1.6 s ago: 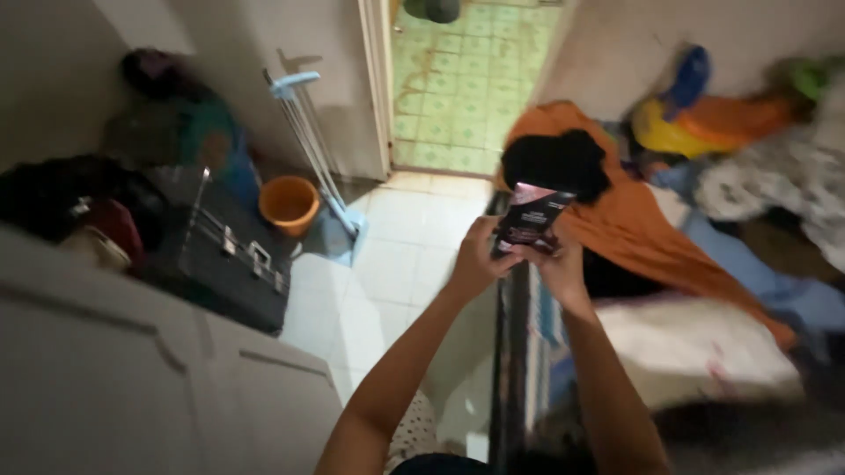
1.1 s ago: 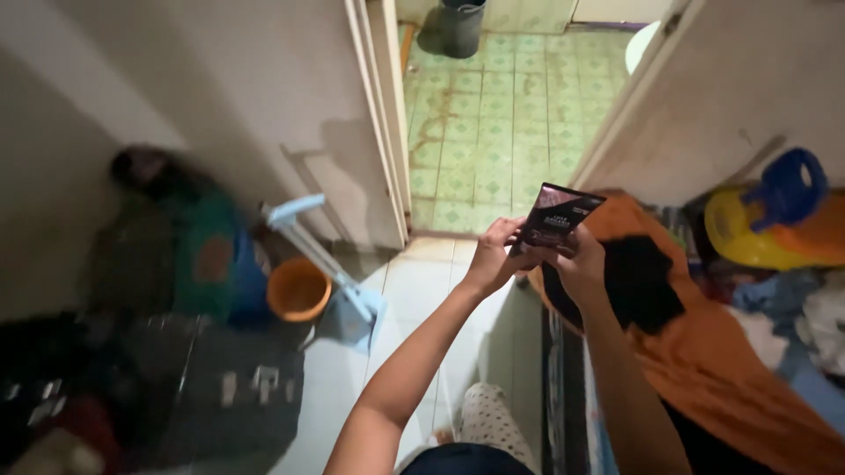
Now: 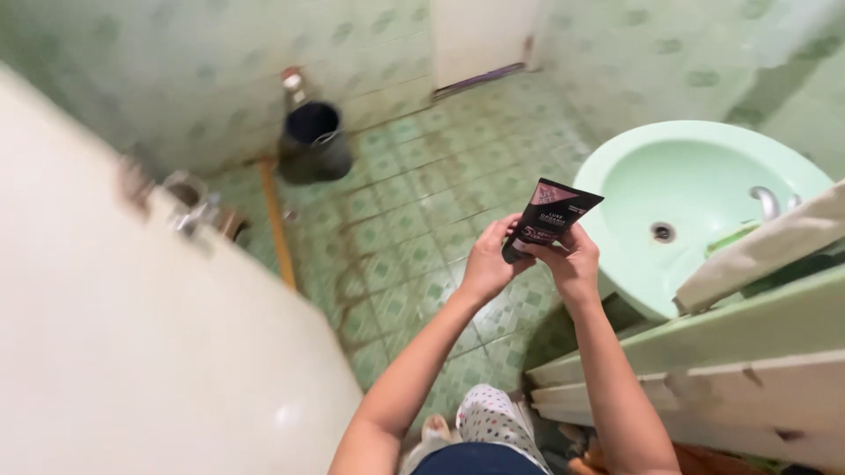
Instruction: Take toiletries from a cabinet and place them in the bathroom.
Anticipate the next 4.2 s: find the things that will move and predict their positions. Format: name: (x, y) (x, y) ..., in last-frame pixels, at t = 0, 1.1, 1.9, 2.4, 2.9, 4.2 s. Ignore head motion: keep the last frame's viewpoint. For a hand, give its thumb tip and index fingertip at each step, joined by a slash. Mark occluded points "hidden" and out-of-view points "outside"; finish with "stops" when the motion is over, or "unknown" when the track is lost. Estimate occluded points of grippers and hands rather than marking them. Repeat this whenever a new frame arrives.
black and pink tube: (548, 219) (760, 190) (764, 266) (762, 256) (757, 245) (790, 219)
left hand: (535, 262)/(523, 216) (727, 174)/(760, 156) (758, 225)/(799, 227) (748, 220)/(803, 222) (741, 211)/(795, 214) (736, 200)/(771, 205)
right hand: (528, 247)/(540, 219) (717, 203)/(739, 206) (715, 277)/(728, 288) (718, 257)/(741, 278) (721, 243)/(748, 264) (703, 258)/(722, 279)

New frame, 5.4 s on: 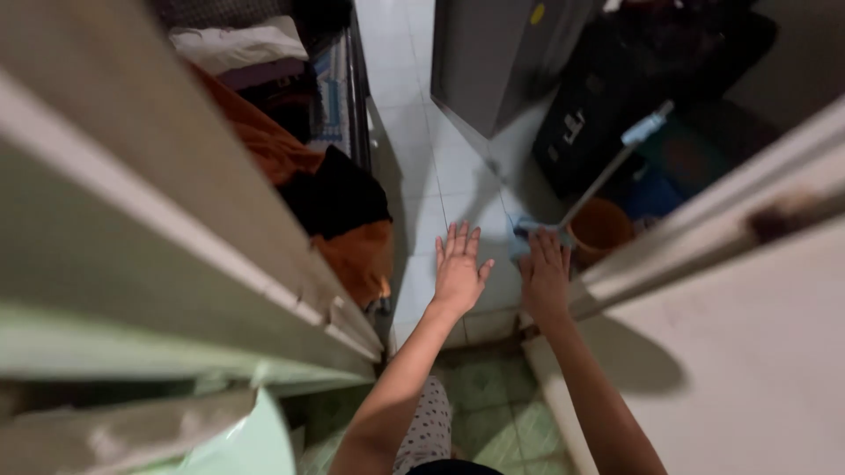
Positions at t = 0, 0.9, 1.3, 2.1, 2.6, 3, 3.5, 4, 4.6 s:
left hand: (490, 262)/(476, 229) (461, 11)/outside outside outside outside outside outside outside outside
right hand: (526, 255)/(532, 233) (484, 2)/outside outside outside outside outside outside outside outside

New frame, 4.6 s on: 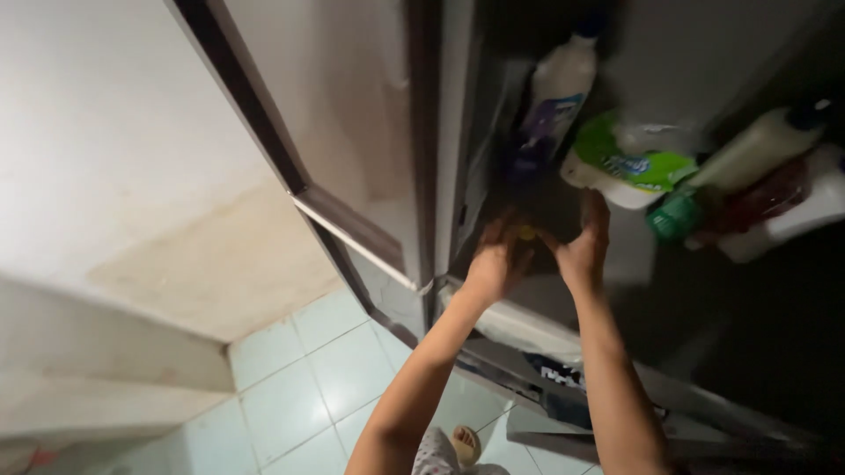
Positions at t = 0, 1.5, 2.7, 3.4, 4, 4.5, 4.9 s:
purple pump bottle: (535, 142) (563, 294) outside outside outside outside outside
dark brown right cabinet door: (687, 449) (687, 449) outside (703, 389) (703, 389) hidden hidden
left hand: (528, 254)/(522, 217) (577, 327)/(551, 278) outside outside outside outside outside
right hand: (541, 224)/(587, 186) (566, 322)/(595, 287) outside outside outside outside outside

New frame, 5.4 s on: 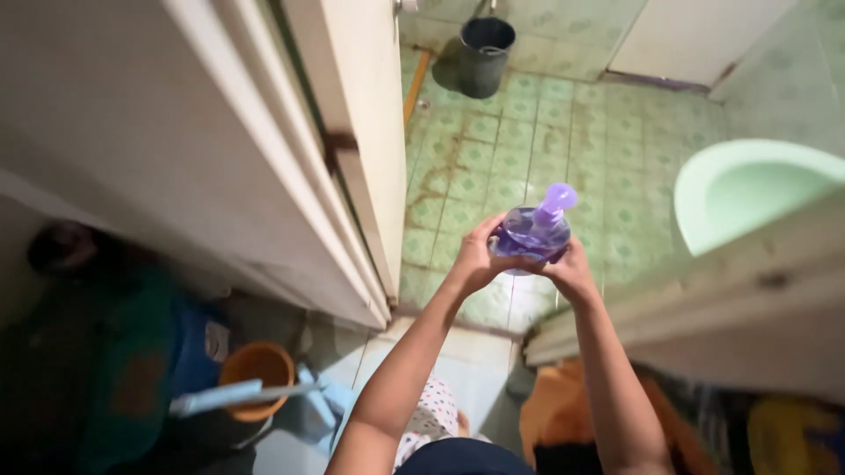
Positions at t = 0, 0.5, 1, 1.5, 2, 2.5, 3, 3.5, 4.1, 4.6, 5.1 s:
purple pump bottle: (532, 234) (517, 67) outside outside outside outside outside (138, 21) (137, 11) stops
left hand: (535, 264)/(519, 213) (518, 83)/(504, 51) outside outside outside outside outside (167, 50)/(136, 45) (182, 9)/(149, 3) outside outside
right hand: (525, 263)/(532, 227) (514, 99)/(519, 75) outside outside outside outside outside (153, 22)/(129, 11) outside outside outside

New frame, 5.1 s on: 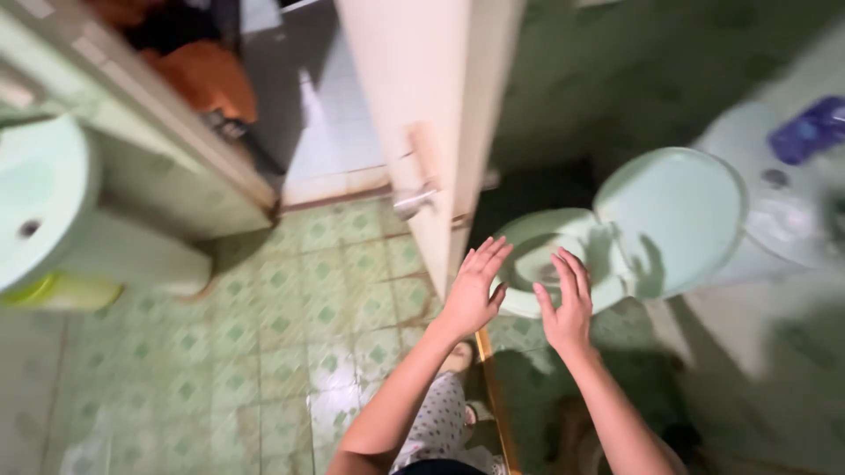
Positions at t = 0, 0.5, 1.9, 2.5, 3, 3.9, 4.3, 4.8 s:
left hand: (503, 290)/(509, 245) (297, 266)/(279, 225) outside outside outside outside outside outside
right hand: (537, 282)/(555, 254) (333, 259)/(339, 223) outside outside outside outside outside outside

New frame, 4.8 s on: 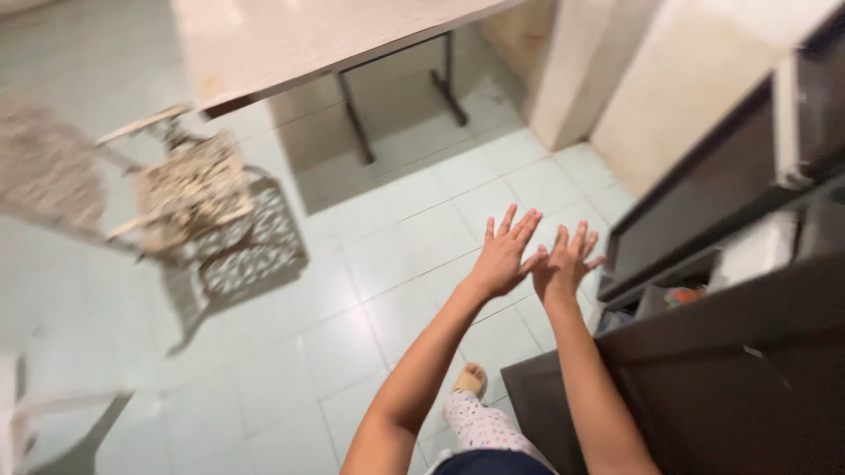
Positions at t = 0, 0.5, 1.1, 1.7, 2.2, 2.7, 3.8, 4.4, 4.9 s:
white Tuff cleaner bottle with blue cap: hidden hidden outside outside outside outside (627, 304) (486, 395) outside
dark brown right cabinet door: (687, 389) (687, 389) (687, 389) hidden hidden hidden (635, 403) (755, 448) (755, 448)
left hand: (546, 256)/(539, 214) (644, 187)/(653, 150) (807, 232)/outside outside outside outside (582, 277)/(656, 292) (458, 333)/(533, 364) outside
right hand: (543, 245)/(565, 226) (647, 186)/(683, 177) outside outside outside outside (557, 394)/(520, 423) (486, 451)/outside outside

